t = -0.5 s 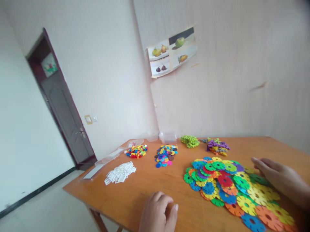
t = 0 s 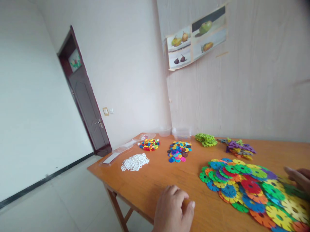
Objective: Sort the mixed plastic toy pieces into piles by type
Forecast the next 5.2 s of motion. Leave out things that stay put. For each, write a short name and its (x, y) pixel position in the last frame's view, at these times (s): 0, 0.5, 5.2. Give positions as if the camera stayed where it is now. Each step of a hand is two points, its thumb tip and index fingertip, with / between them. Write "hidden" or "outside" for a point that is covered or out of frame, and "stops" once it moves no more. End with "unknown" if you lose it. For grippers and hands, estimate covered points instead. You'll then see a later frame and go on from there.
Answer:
left hand: (190, 205)/(189, 204) (193, 175)/(191, 176) (182, 154)/(177, 147)

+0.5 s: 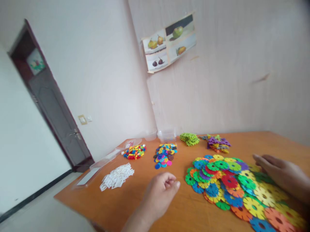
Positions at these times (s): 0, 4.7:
left hand: (178, 183)/(177, 183) (168, 159)/(164, 151)

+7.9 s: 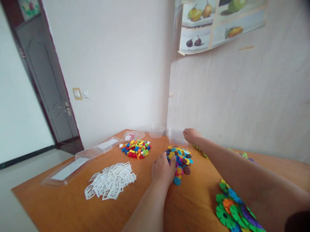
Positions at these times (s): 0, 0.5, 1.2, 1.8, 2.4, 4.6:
clear rectangular plastic container: (178, 135) (177, 136) (178, 127) (184, 124) (188, 134) (204, 141)
right hand: (185, 134)/(184, 135) (183, 137)/(183, 136) (186, 130)/(186, 128) (190, 131)/(189, 130) (198, 146)/(196, 147) (213, 153)/(208, 150)

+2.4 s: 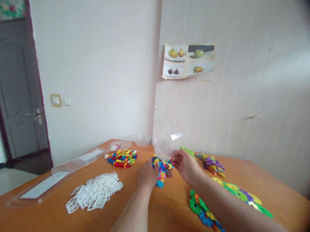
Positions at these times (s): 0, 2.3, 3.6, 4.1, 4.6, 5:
clear rectangular plastic container: (169, 142) (179, 146) (160, 162) (147, 176) (137, 195) (136, 191)
right hand: (177, 152)/(175, 152) (187, 156)/(184, 154) (171, 165)/(169, 173) (162, 176)/(161, 182) (154, 195)/(149, 193) (154, 197)/(147, 184)

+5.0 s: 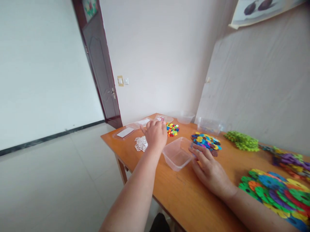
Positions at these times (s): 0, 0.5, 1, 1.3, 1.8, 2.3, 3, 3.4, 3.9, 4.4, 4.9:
clear rectangular plastic container: (179, 153) (187, 160) (186, 157) (184, 158) (183, 153) (180, 153) (178, 153) (177, 153) (178, 155) (179, 155) (174, 144)
left hand: (164, 124)/(164, 125) (193, 119)/(190, 118) (183, 118)/(181, 121) (182, 118)/(180, 122) (178, 117)/(179, 120) (173, 115)/(175, 120) (162, 114)/(165, 117) (158, 108)/(160, 111) (153, 119)/(154, 125) (156, 123)/(158, 131) (154, 124)/(157, 132)
right hand: (196, 163)/(189, 151) (197, 163)/(190, 150) (195, 165)/(188, 151) (195, 164)/(188, 152) (195, 165)/(188, 153) (196, 164)/(188, 152) (195, 162)/(189, 152) (195, 161)/(189, 154) (195, 162)/(189, 157) (197, 164)/(188, 157) (184, 152)/(177, 147)

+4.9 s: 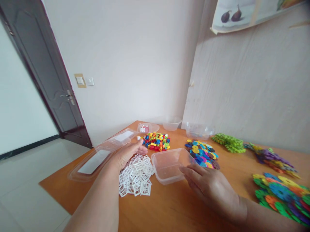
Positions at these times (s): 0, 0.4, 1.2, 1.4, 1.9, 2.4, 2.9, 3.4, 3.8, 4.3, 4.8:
green square toy block: hidden hidden hidden hidden hidden hidden hidden (170, 139) (174, 164) stops
small yellow toy block: hidden hidden hidden hidden hidden hidden hidden hidden hidden (168, 137) (173, 171)
right hand: (192, 178)/(180, 171) (189, 152)/(184, 151) (164, 139)/(158, 136) (163, 139)/(160, 137) (166, 136)/(165, 136) (169, 139)/(169, 140) (165, 145)/(164, 142) (170, 137)/(169, 138) (165, 141)/(166, 140) (169, 139)/(168, 139) (168, 140)/(169, 140)

